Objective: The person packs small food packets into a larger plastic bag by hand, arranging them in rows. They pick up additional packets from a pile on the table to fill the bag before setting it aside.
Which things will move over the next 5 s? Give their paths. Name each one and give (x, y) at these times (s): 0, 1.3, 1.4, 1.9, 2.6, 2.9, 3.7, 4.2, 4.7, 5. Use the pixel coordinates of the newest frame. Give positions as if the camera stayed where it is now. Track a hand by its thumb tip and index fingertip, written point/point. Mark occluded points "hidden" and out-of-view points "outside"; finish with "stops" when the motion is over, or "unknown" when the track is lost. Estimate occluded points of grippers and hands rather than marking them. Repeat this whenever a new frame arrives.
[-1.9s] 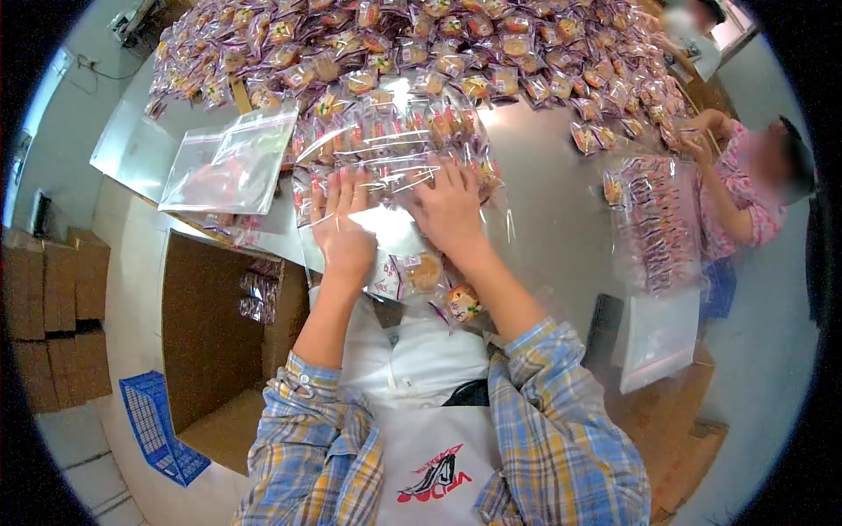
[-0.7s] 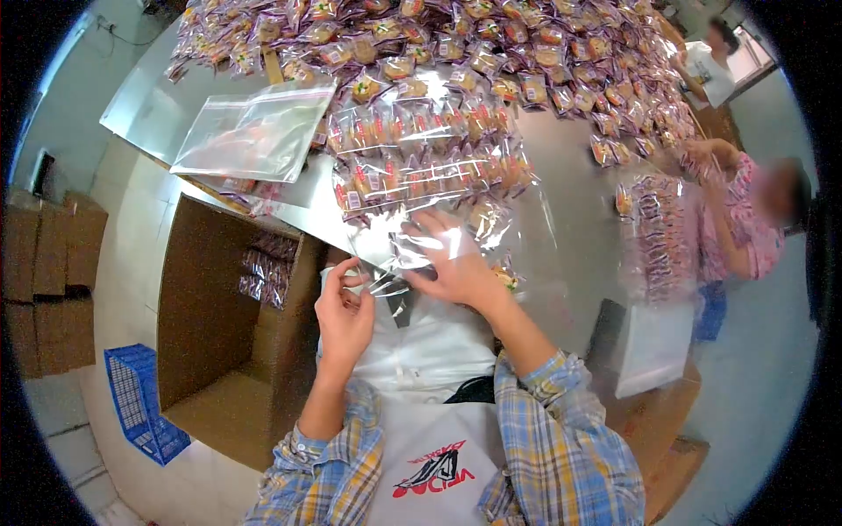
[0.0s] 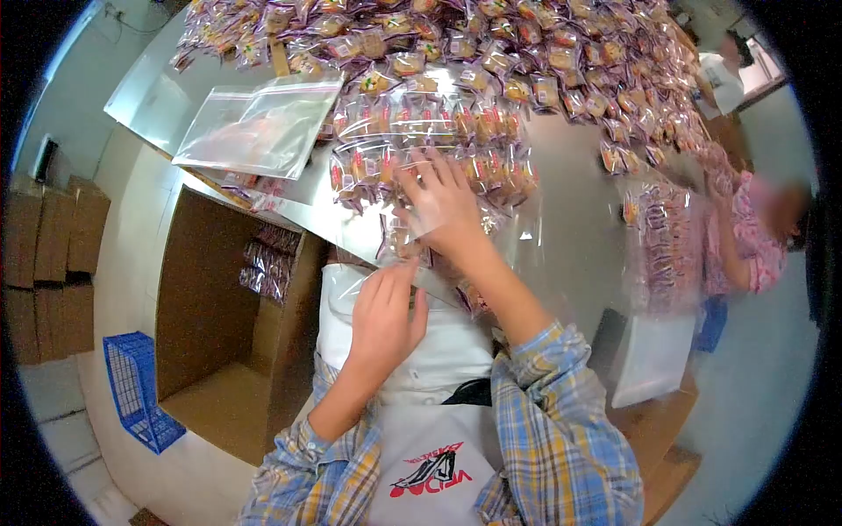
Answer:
large clear plastic bag with rows of packets: (432, 178) (418, 165) (418, 163) (420, 158) (433, 166) (438, 167) (440, 176) (437, 183) (439, 193) (441, 198)
purple-edged pastry packet: (401, 237) (401, 237) (401, 237) (401, 237) (401, 237) (401, 237) (401, 237) (414, 255) (373, 255) (371, 257)
left hand: (419, 295)/(413, 261) (397, 218)/(391, 189) (396, 241)/(388, 216) (384, 216)/(345, 186) (353, 267)/(320, 247) (347, 258)/(343, 253) (341, 277)/(341, 273) (362, 289)/(353, 274) (387, 304)/(349, 260) (400, 285)/(350, 232)
right hand: (403, 208)/(395, 160) (404, 196)/(396, 151) (390, 203)/(376, 159) (370, 185)/(365, 157) (357, 192)/(354, 162) (356, 191)/(357, 157) (445, 193)/(455, 160) (419, 282)/(433, 240) (382, 256)/(382, 250) (400, 281)/(405, 253)

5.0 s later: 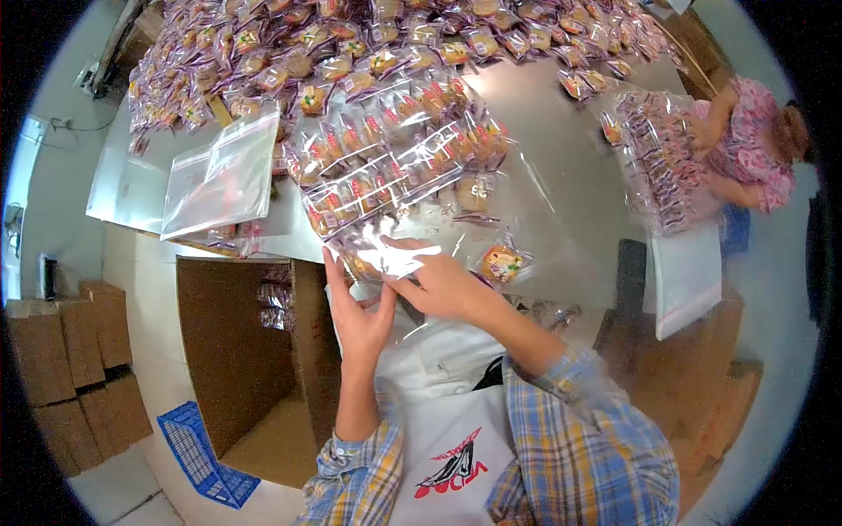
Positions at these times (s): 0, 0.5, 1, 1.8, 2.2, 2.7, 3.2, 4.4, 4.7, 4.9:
large clear plastic bag with rows of packets: (401, 184) (404, 180) (404, 179) (388, 179) (385, 180) (384, 184) (392, 181) (390, 180) (393, 177) (399, 178)
purple-edged pastry packet: (362, 263) (355, 267) (358, 264) (355, 260) (355, 258) (353, 259) (350, 261) (342, 263) stops
purple-edged pastry packet: (501, 262) (463, 262) (409, 247) (381, 247) (382, 243) (383, 244) (379, 248) stops
purple-edged pastry packet: (474, 193) (474, 193) (474, 193) (474, 193) (474, 193) (474, 193) (474, 193) (405, 239) (411, 242) (407, 237)
left hand: (391, 282)/(326, 248) (371, 291)/(327, 264) (373, 292)/(339, 271) (386, 267)/(319, 256) (384, 268)/(324, 255) (384, 267)/(323, 254) (381, 272)/(325, 261) (387, 268)/(329, 254) (383, 285)/(338, 286) (428, 307)/(423, 291)
right hand: (386, 279)/(386, 249) (461, 277)/(462, 233) (398, 268)/(408, 218) (553, 487)/(563, 448) outside/(591, 524) (583, 524)/outside (467, 261)/(459, 239) (421, 260)/(405, 229) (418, 266)/(410, 233) (417, 263)/(415, 228)

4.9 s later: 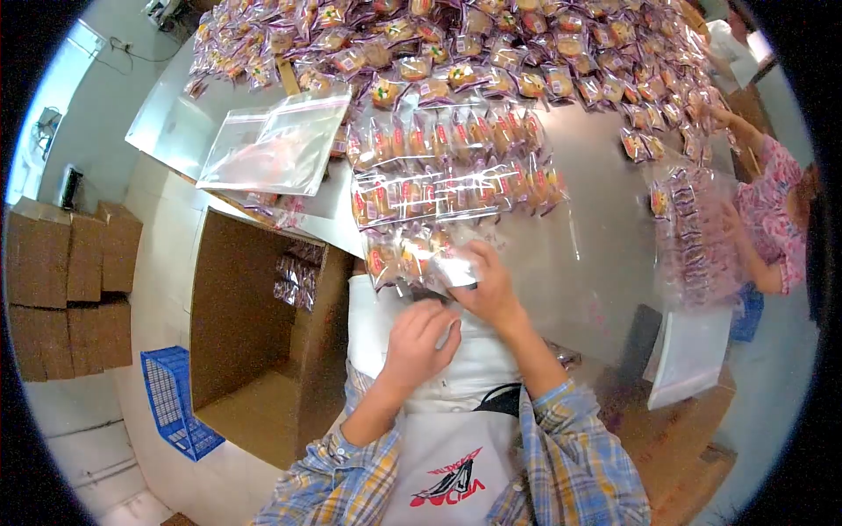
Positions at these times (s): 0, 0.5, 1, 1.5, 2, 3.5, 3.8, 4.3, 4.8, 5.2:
large clear plastic bag with rows of packets: (454, 195) (456, 189) (455, 188) (440, 192) (433, 191) (430, 198) (431, 195) (434, 198) (438, 192) (445, 192)
purple-edged pastry packet: (380, 258) (379, 258) (372, 240) (372, 252) (374, 255) (363, 255) stops
purple-edged pastry packet: (412, 256) (410, 252) (402, 237) (403, 247) hidden (390, 248) (387, 248) (393, 254) stops
purple-edged pastry packet: (445, 252) (437, 250) (428, 238) (432, 248) hidden (422, 243) (420, 244) (425, 248) (427, 251) (432, 243)
purple-edged pastry packet: hidden hidden (466, 74) (445, 71) (449, 77) (444, 243) (441, 240) (452, 245) (457, 248) (462, 242)
purple-edged pastry packet: hidden hidden (498, 79) (475, 88) (458, 96) (489, 241) (476, 241) (494, 255) (483, 244) (485, 241)
left hand: (450, 326)/(451, 311) (443, 290)/(437, 257) (442, 268)/(433, 239) (441, 273)/(432, 245) (441, 273)/(437, 247) (452, 283)/(438, 242) (467, 276)/(447, 243) (464, 274)/(447, 240) (486, 278)/(479, 246) (484, 274)/(482, 245)
right hand: (450, 281)/(457, 247) (451, 278)/(451, 249) (449, 308)/(435, 297) (427, 91)/(443, 55) (443, 91)/(446, 49) (484, 261)/(496, 239) (478, 267)/(484, 235) (488, 274)/(499, 244) (495, 303)/(490, 272) (562, 82)/(579, 56)

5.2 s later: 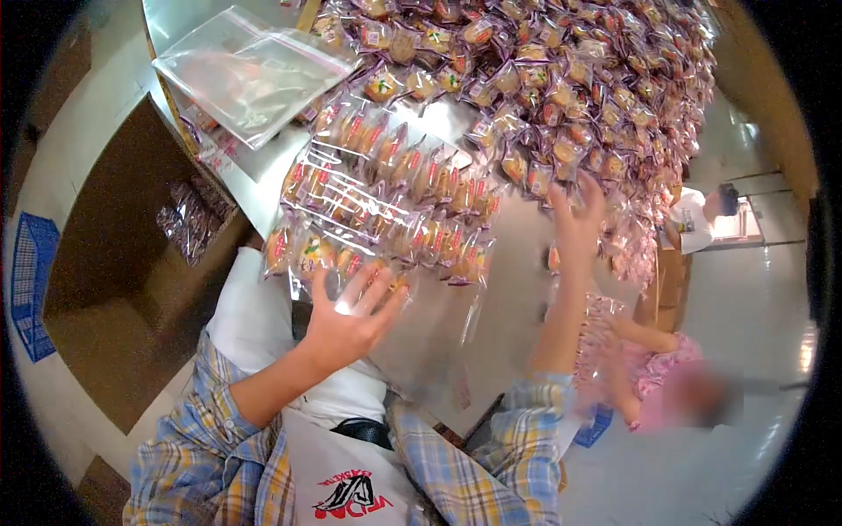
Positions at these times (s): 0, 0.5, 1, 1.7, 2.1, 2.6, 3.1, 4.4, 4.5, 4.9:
purple-edged pastry packet: (397, 285) (397, 286) (396, 288) (394, 293) (395, 286) (394, 289) (392, 290) (389, 282) (389, 279) (377, 273)
purple-edged pastry packet: (538, 179) (519, 168) (502, 308) (413, 341) (415, 302) (421, 303) (416, 306) (414, 293) (412, 291) (398, 288)
purple-edged pastry packet: (514, 167) (493, 161) (549, 324) (445, 350) (437, 333) (425, 336) (431, 328) (428, 329) (430, 338) (416, 286)
left hand: (383, 317)/(396, 291) (383, 322)/(400, 292) (388, 323)/(402, 290) (384, 320)/(409, 290) (390, 334)/(415, 301) (406, 332)/(409, 305) (401, 329)/(418, 299) (403, 325)/(416, 292) (400, 324)/(412, 289) (365, 319)/(393, 286)
right hand: (552, 188)/(580, 175) (499, 170)/(527, 162) (581, 346)/(554, 290) (461, 352)/(445, 326) (467, 342)/(451, 309) (416, 342)/(445, 321) (404, 339)/(447, 309) (419, 365)/(428, 345) (421, 367)/(432, 345) (396, 337)/(424, 305)

